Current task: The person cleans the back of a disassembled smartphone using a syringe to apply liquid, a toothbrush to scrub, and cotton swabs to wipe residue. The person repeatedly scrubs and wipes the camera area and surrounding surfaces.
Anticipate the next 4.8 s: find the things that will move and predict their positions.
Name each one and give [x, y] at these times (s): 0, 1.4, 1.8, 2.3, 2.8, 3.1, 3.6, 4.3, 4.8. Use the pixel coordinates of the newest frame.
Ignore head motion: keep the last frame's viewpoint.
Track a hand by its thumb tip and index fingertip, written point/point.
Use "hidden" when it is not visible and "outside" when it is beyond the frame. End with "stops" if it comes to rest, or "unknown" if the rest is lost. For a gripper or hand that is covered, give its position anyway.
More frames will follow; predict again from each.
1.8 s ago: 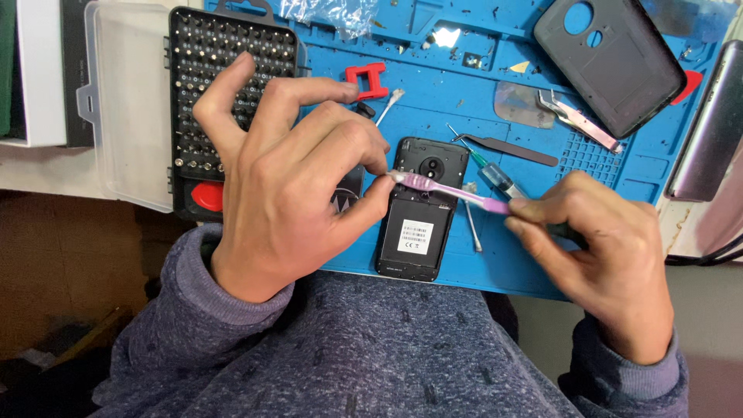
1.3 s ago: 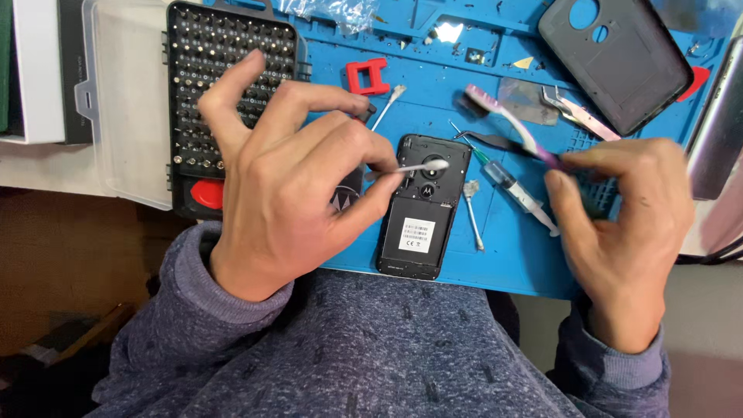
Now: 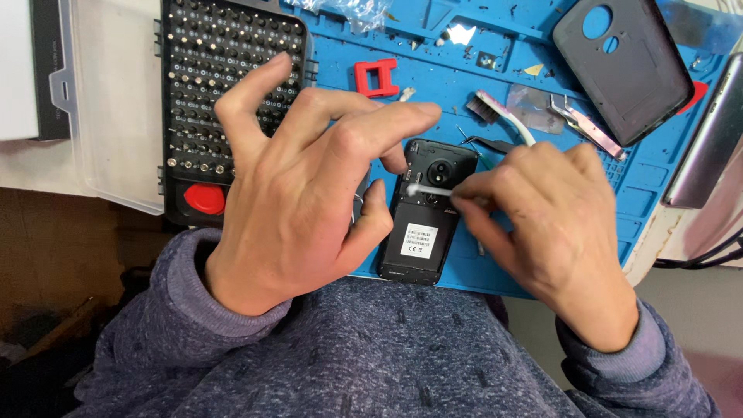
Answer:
purple and white toothbrush: [529, 142] [529, 142] [529, 142] [529, 142] [529, 142] [529, 142] [529, 142] [567, 172] [505, 199]
white cotton swab: [448, 193] [454, 191] [457, 186] [451, 193] [448, 194] [451, 193] [434, 212] [430, 247] [429, 243]
left hand: [361, 171]/[422, 111] [401, 210]/[461, 118] [405, 210]/[459, 121] [405, 212]/[457, 124] [406, 211]/[455, 127] [408, 210]/[451, 129] [428, 177]/[402, 202] [419, 199]/[385, 230] [415, 198]/[375, 235]
right hand: [458, 190]/[473, 191] [462, 191]/[475, 193] [470, 183]/[481, 187] [460, 189]/[478, 200] [459, 198]/[471, 201] [462, 191]/[475, 199] [475, 204]/[496, 189] [565, 188]/[594, 174] [515, 210]/[531, 209]

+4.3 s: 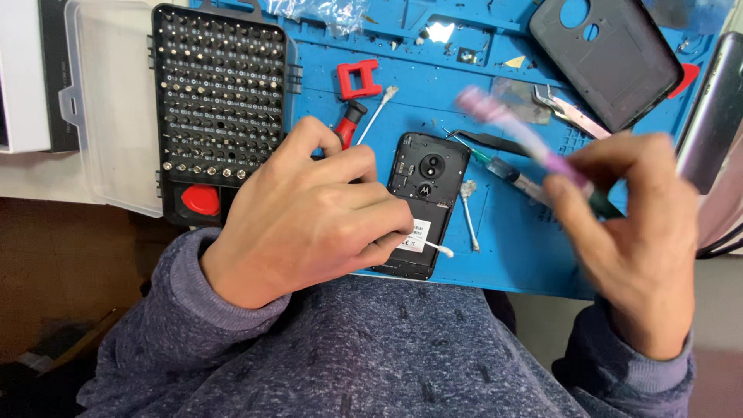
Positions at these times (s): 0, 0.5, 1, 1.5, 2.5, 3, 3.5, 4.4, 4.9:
purple and white toothbrush: [554, 163] [490, 191] [483, 198] [498, 196] [532, 165] [546, 129] stops
white cotton swab: [418, 240] [416, 237] [416, 238] [416, 235] [415, 236] [416, 228] [415, 210] [430, 187] [433, 182]
left hand: [405, 194]/[373, 225] [401, 194]/[363, 231] [402, 198]/[359, 232] [399, 196]/[357, 232] [393, 197]/[363, 232] [399, 193]/[367, 223] [409, 183]/[371, 207] [395, 202]/[427, 125] [392, 197]/[422, 134]
right hand: [555, 179]/[583, 164] [504, 202]/[520, 201] [492, 209]/[512, 207] [507, 207]/[529, 210] [551, 171]/[562, 176] [418, 231]/[433, 213] [427, 217]/[434, 208] [442, 184]/[447, 187] [444, 178]/[450, 179]

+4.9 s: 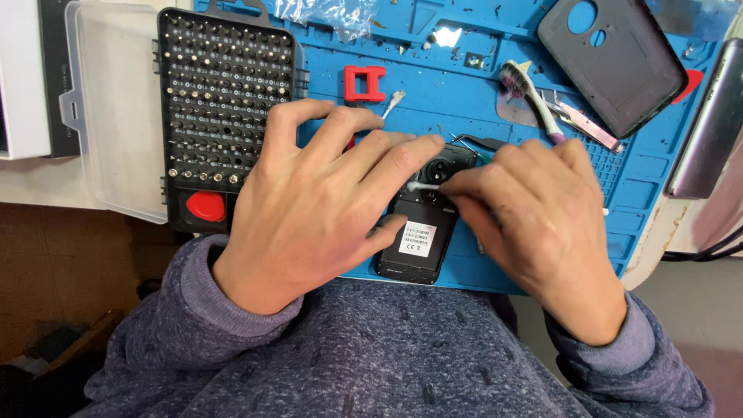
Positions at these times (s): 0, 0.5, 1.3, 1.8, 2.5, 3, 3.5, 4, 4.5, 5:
purple and white toothbrush: [556, 135] [556, 135] [574, 143] [536, 190] [506, 198] [517, 189] [510, 188] [501, 187] [544, 192] [514, 196]
white cotton swab: [439, 187] [439, 186] [425, 234] [427, 241] [424, 238] [424, 240] [423, 237] [423, 238] [427, 232] [444, 198]
left hand: [398, 201]/[430, 140] [411, 204]/[424, 161] [422, 230]/[408, 235] [425, 231]/[400, 241] [421, 223]/[389, 242] [420, 223]/[387, 242] [419, 222]/[386, 240] [418, 222]/[383, 241] [423, 219]/[388, 234] [429, 213]/[402, 189]
right hand: [450, 183]/[456, 184] [450, 174]/[460, 185] [559, 159]/[585, 134] [550, 193]/[551, 172] [524, 197]/[516, 195] [529, 192]/[526, 184] [523, 191]/[520, 183] [515, 185]/[506, 180] [549, 191]/[553, 190] [470, 200]/[477, 193]

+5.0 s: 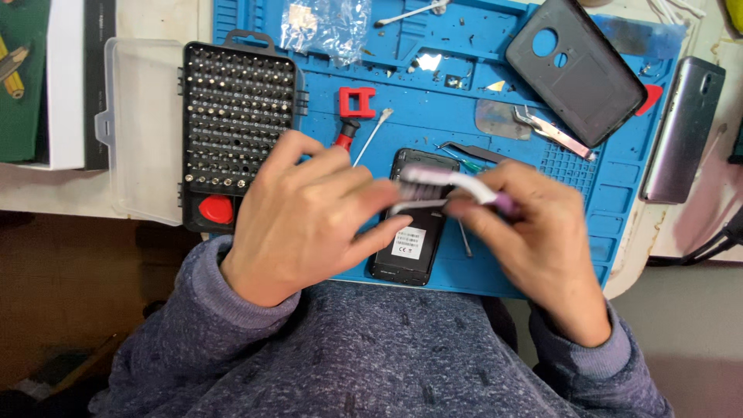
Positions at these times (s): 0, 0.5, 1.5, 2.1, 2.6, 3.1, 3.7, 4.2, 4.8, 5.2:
purple and white toothbrush: [485, 195] [464, 182] [439, 178] [452, 190] [482, 194] [471, 194] [466, 190] [550, 165] [539, 170] [539, 170]
white cotton swab: [430, 203] [438, 187] [424, 184] [424, 205] [419, 237] [419, 235] [419, 235] [421, 238] [418, 231] [412, 201]
syringe with green needle hub: [499, 182] [499, 182] [499, 182] [499, 182] [499, 182] [499, 182] [499, 182] [499, 182] [499, 182] [590, 202]
left hand: [414, 215]/[390, 193] [405, 218]/[366, 221] [401, 219]/[357, 232] [408, 201]/[386, 196] [399, 217]/[369, 231] [399, 215]/[367, 230] [401, 215]/[370, 229] [401, 219]/[372, 232] [399, 222]/[382, 237] [386, 198]/[371, 217]
right hand: [453, 205]/[459, 198] [456, 190]/[464, 184] [440, 188]/[449, 186] [438, 206]/[456, 211] [496, 205]/[492, 194] [494, 210]/[485, 194] [483, 204]/[480, 190] [556, 180]/[569, 184] [499, 215]/[528, 189] [590, 224]/[625, 194]

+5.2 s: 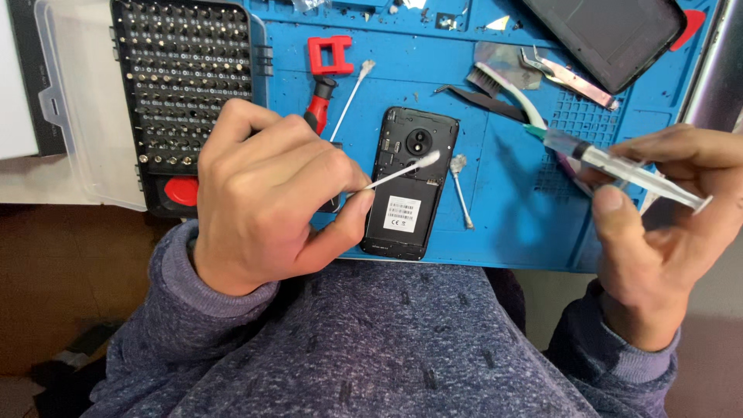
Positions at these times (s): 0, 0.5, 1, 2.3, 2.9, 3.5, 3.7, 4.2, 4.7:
purple and white toothbrush: [540, 125] [540, 125] [540, 125] [540, 125] [540, 125] [540, 125] [540, 125] [549, 142] [566, 145]
white cotton swab: [392, 175] [394, 171] [395, 226] [396, 227] [397, 226] [397, 224] [398, 225] [401, 222] [400, 218]
syringe with green needle hub: [607, 163] [607, 166] [571, 183] [550, 196] [556, 201] [561, 126] [545, 117] [545, 117] [577, 137]
left hand: [360, 173]/[346, 196] [365, 168]/[348, 190] [361, 206]/[344, 230] [361, 204]/[339, 227] [363, 205]/[342, 226] [365, 205]/[343, 225] [366, 206]/[345, 224] [369, 200]/[351, 223] [371, 198]/[357, 219]
right hand: [605, 191]/[650, 152] [613, 198]/[651, 175] [590, 200]/[607, 176] [552, 189]/[578, 190] [560, 193]/[587, 195] [550, 163]/[577, 136] [537, 183]/[597, 125] [549, 171]/[550, 156] [569, 181]/[591, 173]

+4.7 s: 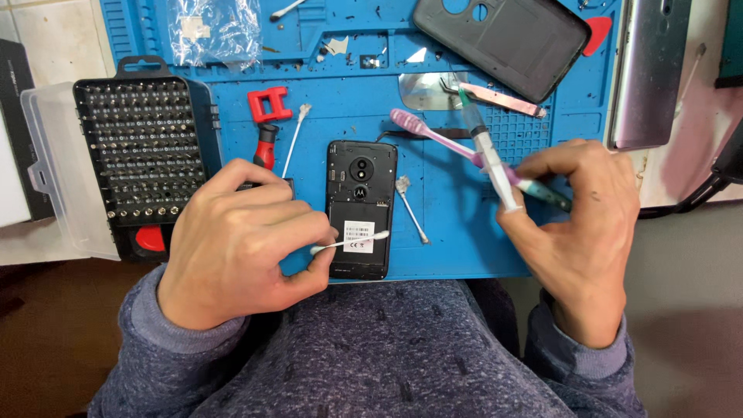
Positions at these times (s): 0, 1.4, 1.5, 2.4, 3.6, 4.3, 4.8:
purple and white toothbrush: [478, 159] [529, 174] [509, 169] [437, 225] [449, 224] [436, 222] [437, 221]
syringe with green needle hub: [486, 151] [527, 58] stops
right hand: [513, 188]/[527, 179] [544, 198]/[557, 163] [537, 192]/[544, 161] [454, 228]/[462, 230] [473, 224]/[481, 226] [458, 223]/[466, 219] [459, 221]/[469, 222]

